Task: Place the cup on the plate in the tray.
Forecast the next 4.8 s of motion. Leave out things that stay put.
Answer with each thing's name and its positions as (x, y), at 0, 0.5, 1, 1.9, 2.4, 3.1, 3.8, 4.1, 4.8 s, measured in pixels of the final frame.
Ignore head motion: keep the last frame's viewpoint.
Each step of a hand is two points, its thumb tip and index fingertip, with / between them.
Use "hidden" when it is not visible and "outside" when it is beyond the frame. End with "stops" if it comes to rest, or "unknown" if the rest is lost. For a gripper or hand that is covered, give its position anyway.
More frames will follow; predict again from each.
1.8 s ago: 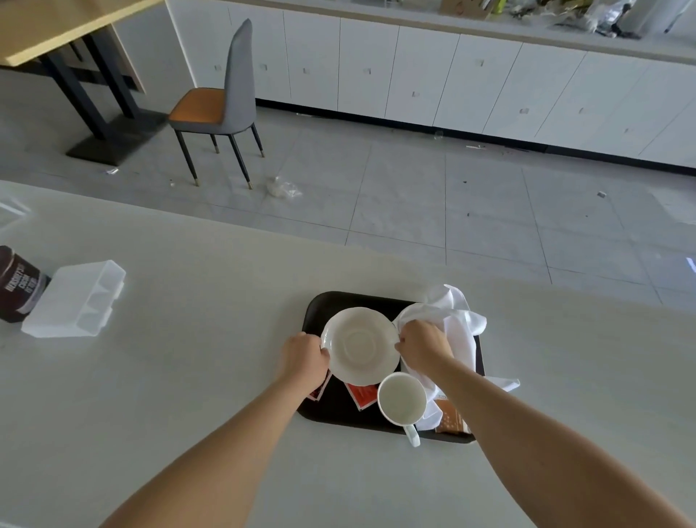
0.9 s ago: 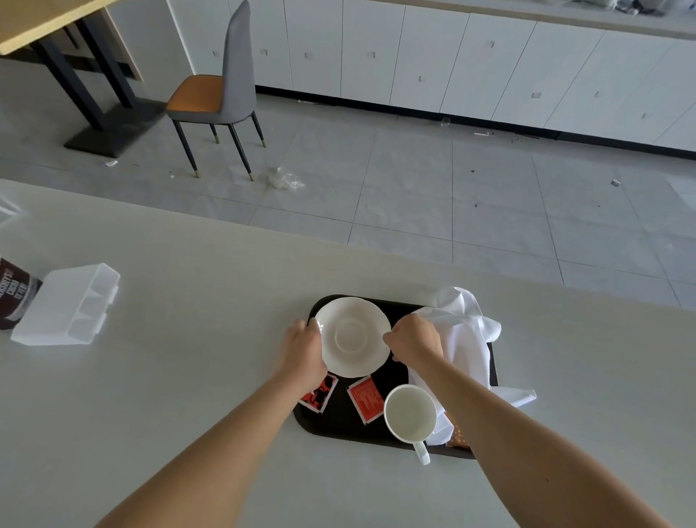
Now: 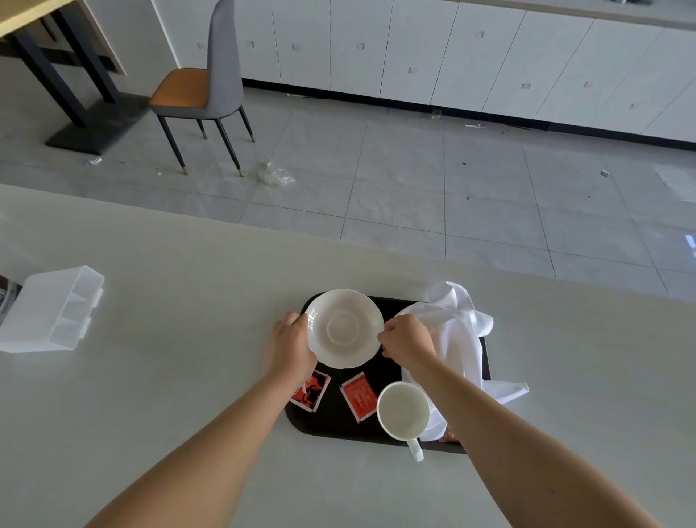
white cup with handle: (403, 412) (403, 412) (403, 412) (392, 382) (362, 322) (346, 322) stops
left hand: (294, 349)/(308, 334) (302, 369)/(296, 335) (315, 408)/(289, 364) (299, 399)/(281, 364) stops
right hand: (389, 342)/(392, 347) (391, 337)/(391, 335) (408, 464)/(435, 460) (399, 413)/(411, 436) (371, 343)/(375, 361) (338, 343)/(345, 360) (334, 340)/(339, 355) (333, 340)/(339, 353) (346, 362)/(351, 360)

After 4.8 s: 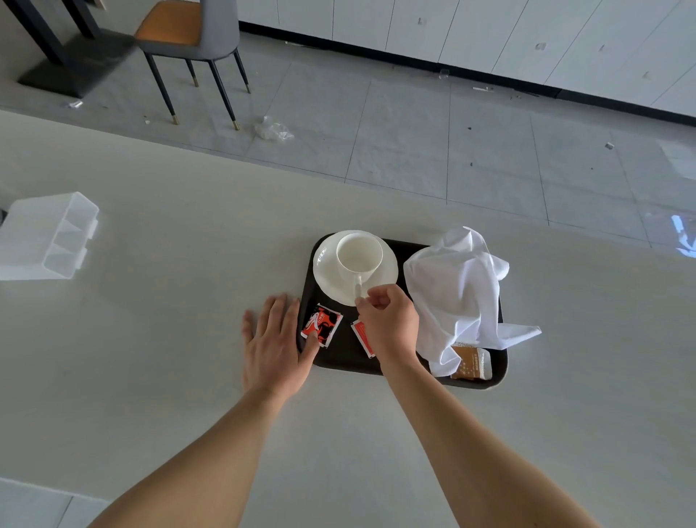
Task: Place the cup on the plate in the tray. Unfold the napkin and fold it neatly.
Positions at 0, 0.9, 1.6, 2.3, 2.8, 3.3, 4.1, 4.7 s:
white cloth napkin: (458, 295) (456, 289) (480, 274) (676, 398) (594, 424) (602, 442) (620, 462) (610, 441)
left hand: (309, 332)/(290, 303) (468, 346)/(441, 299) (437, 309)/(449, 283) (668, 439)/(680, 428) (585, 483)/(585, 435) (580, 496)/(555, 432) (593, 431)/(563, 378) (587, 430)/(558, 380)
right hand: (362, 297)/(367, 296) (475, 300)/(510, 267) (533, 283)/(539, 292) outside outside outside outside (684, 366)/(675, 361)

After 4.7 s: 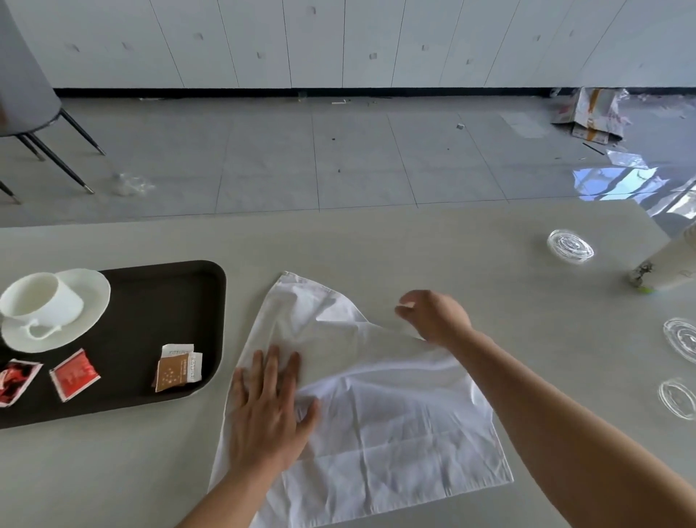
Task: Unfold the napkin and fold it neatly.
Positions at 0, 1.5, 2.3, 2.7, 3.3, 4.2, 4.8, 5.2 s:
white cloth napkin: (357, 403) (362, 365) (363, 371) (365, 370) (366, 366) (365, 354) (354, 326) (354, 329)
left hand: (313, 402)/(293, 359) (322, 383)/(303, 342) outside/(226, 526) (228, 499)/(238, 497) (232, 446)/(238, 440) (229, 363)/(219, 343) (229, 301)/(230, 289) (274, 328)/(269, 300)
right hand: (397, 310)/(401, 307) (408, 349)/(416, 309) (501, 493)/(491, 459) (521, 487)/(504, 485) (534, 465)/(519, 448) (480, 305)/(479, 305) (434, 255)/(436, 258) (411, 289)/(415, 260)

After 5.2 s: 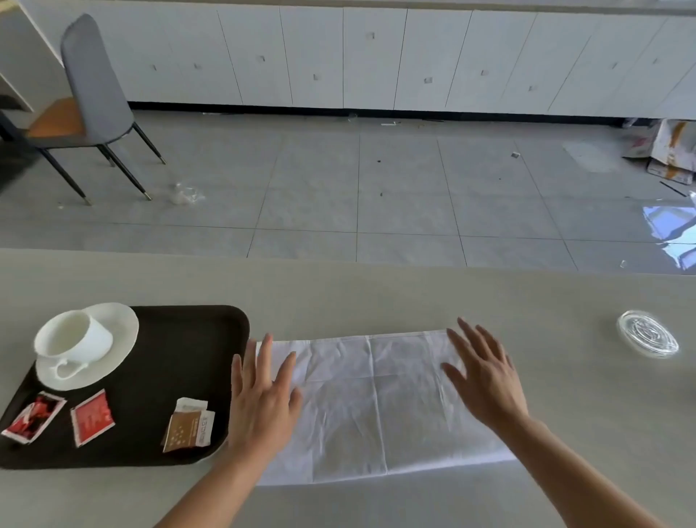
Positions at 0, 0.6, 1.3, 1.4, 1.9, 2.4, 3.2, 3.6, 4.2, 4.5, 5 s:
white cloth napkin: (376, 405) (376, 408) (380, 420) (380, 421) (380, 423) (382, 423) (390, 448) (423, 458) (454, 423) (460, 428) (453, 437)
left hand: (291, 391)/(289, 359) (312, 406)/(297, 363) (322, 415)/(309, 373) (325, 415)/(315, 376) (330, 421)/(308, 377) (281, 486)/(257, 474) (291, 455)/(283, 484) (403, 474)/(409, 479) (534, 500)/(552, 489) (537, 521)/(556, 512) outside
right hand: (445, 366)/(453, 332) (453, 424)/(462, 385) (515, 431)/(506, 404) (507, 430)/(509, 402) (452, 462)/(475, 418) (393, 492)/(401, 436) (391, 458)/(384, 451) (389, 361)/(393, 375) (496, 374)/(496, 374) (511, 389)/(512, 391) (501, 409)/(517, 413)

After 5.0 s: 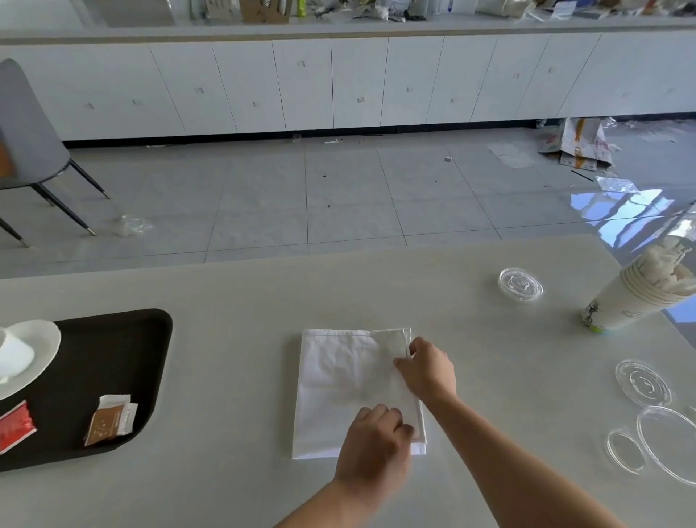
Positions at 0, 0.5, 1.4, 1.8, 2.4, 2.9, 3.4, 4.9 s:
white cloth napkin: (357, 390) (355, 394) (355, 396) (338, 421) (346, 442) (346, 423) (350, 414) (344, 420)
left hand: (401, 461)/(405, 457) (339, 393)/(318, 348) (278, 465)/(284, 471) (281, 473)/(278, 479) (281, 471)/(279, 470) (285, 427)/(288, 418) (296, 414)/(292, 403) (290, 420)/(292, 437)
right hand: (400, 362)/(412, 362) (382, 417)/(405, 375) (411, 453)/(407, 444) (413, 472)/(409, 470) (408, 435)/(410, 438) (399, 397)/(404, 398) (402, 388)/(410, 396) (349, 398)/(363, 368)

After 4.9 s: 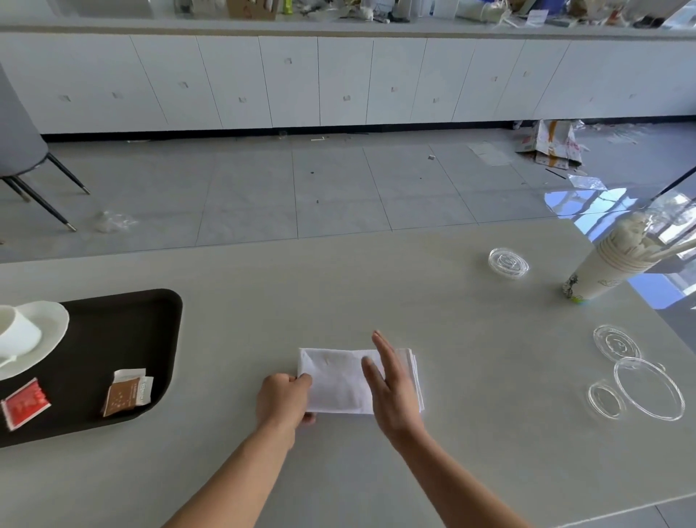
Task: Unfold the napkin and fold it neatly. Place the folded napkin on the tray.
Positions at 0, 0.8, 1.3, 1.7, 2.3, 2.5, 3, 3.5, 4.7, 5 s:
white cloth napkin: (357, 381) (365, 381) (403, 374) (393, 372) (397, 379) (388, 377) (390, 378) (351, 384) (93, 356) (99, 335)
left hand: (306, 384)/(308, 399) (330, 375)/(337, 364) (400, 374)/(403, 365) (414, 398)/(422, 402) (410, 396)/(392, 348) (386, 389)/(363, 351) (375, 386)/(374, 378) (329, 386)/(345, 362) (61, 377)/(66, 365) (69, 349)/(75, 336)
right hand: (362, 359)/(372, 334) (417, 379)/(412, 358) (432, 382)/(422, 381) (423, 371)/(421, 388) (408, 396)/(403, 347) (421, 385)/(407, 347) (423, 386)/(405, 344) (366, 362)/(355, 348) (124, 361)/(130, 363) (126, 342)/(127, 348)

